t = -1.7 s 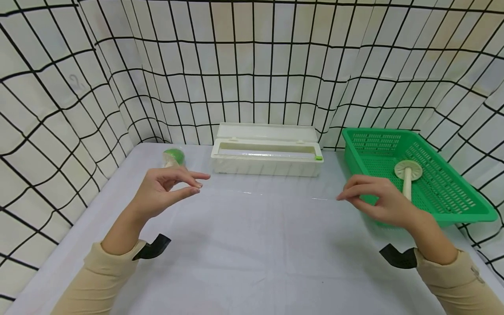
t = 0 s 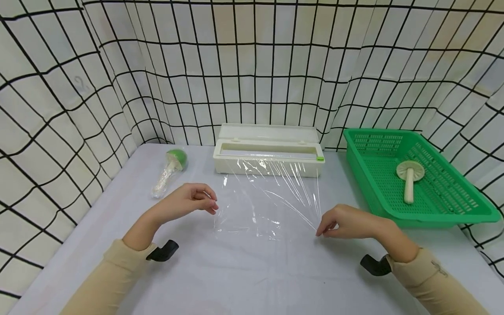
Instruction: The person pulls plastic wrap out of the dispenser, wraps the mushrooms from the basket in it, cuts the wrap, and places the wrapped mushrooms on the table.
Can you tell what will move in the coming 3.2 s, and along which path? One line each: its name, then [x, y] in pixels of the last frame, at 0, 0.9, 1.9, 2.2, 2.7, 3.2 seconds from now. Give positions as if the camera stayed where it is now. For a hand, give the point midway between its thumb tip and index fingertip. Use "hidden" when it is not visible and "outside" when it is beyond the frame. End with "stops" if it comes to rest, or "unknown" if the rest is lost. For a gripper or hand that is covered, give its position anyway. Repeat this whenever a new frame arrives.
left hand: [206, 204] [209, 232] [210, 218] stops
right hand: [311, 236] [311, 235] [310, 235] [310, 229] [322, 200] [356, 180]

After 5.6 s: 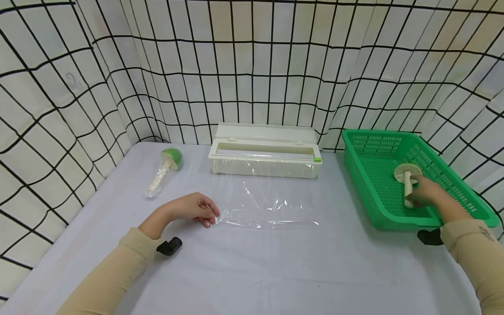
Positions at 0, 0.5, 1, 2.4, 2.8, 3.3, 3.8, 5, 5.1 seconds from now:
green-capped mushroom: hidden hidden hidden [343, 164] [312, 172] [279, 180] [255, 186] [252, 199] [252, 199]

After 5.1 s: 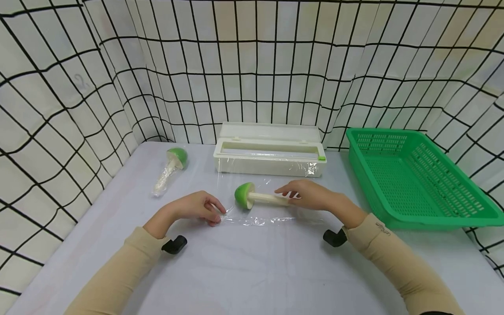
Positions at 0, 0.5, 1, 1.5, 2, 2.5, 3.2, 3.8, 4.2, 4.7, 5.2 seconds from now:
green-capped mushroom: [257, 198] [257, 198] [257, 198] [257, 198] [257, 198] [256, 195] [258, 189] [259, 185] stops
clear plastic wrap sheet: [269, 198] [269, 198] [269, 197] [268, 196] [268, 195] [267, 190] [268, 183] stops
left hand: [213, 218] [212, 219] [211, 220] [208, 219] [205, 219] [204, 206] [209, 181] [213, 173] [220, 175] [231, 177] [235, 182]
right hand: [272, 198] [298, 215] [305, 219] [307, 216] [310, 213] [309, 204] [305, 187] [303, 185] [301, 185] [298, 185] [271, 191]

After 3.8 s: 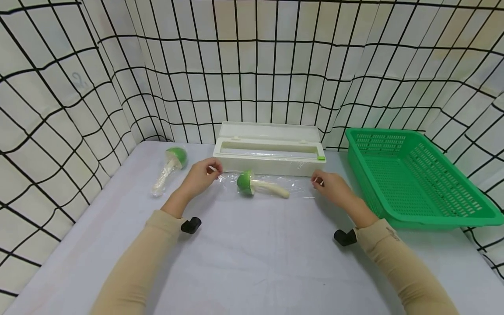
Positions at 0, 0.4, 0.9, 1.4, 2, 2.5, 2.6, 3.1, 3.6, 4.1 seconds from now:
green-capped mushroom: [258, 185] [258, 184] [259, 183] [258, 182] [259, 182] [259, 184] [259, 182] [260, 175] [261, 169] [261, 164]
clear plastic wrap sheet: [268, 181] [268, 181] [269, 181] [267, 180] [267, 179] [267, 179] [267, 178] [267, 173] [268, 167] [268, 161]
left hand: [212, 173] [220, 174] [231, 177] [234, 182] [234, 182] [237, 183] [238, 182] [237, 175] [236, 166] [236, 160]
right hand: [303, 184] [301, 185] [298, 185] [271, 191] [269, 188] [272, 188] [273, 188] [274, 178] [277, 171] [278, 167]

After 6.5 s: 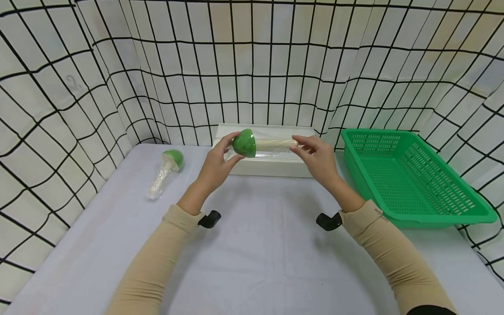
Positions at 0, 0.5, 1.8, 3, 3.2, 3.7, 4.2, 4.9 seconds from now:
left hand: [233, 146] [232, 142] [229, 143] [227, 146] [227, 147] [227, 150] [227, 151] [224, 156]
right hand: [282, 143] [283, 140] [285, 140] [287, 142] [289, 143] [292, 145] [295, 147] [296, 151]

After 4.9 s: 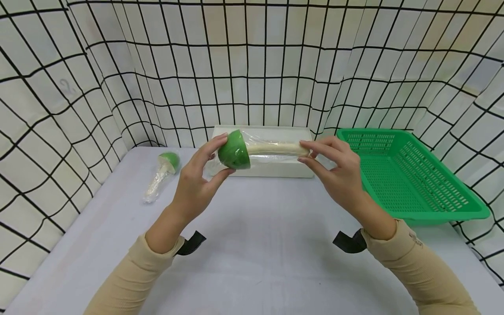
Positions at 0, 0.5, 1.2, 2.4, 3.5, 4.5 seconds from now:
green-capped mushroom: [256, 150] [255, 155] [254, 159] [256, 166] [257, 176] [260, 183]
clear plastic wrap sheet: [264, 147] [263, 153] [264, 157] [265, 163] [266, 172] [267, 178]
left hand: [220, 157] [219, 163] [216, 168] [214, 173] [210, 185] [216, 189]
right hand: [291, 152] [293, 160] [295, 168] [306, 176] [312, 186] [315, 188]

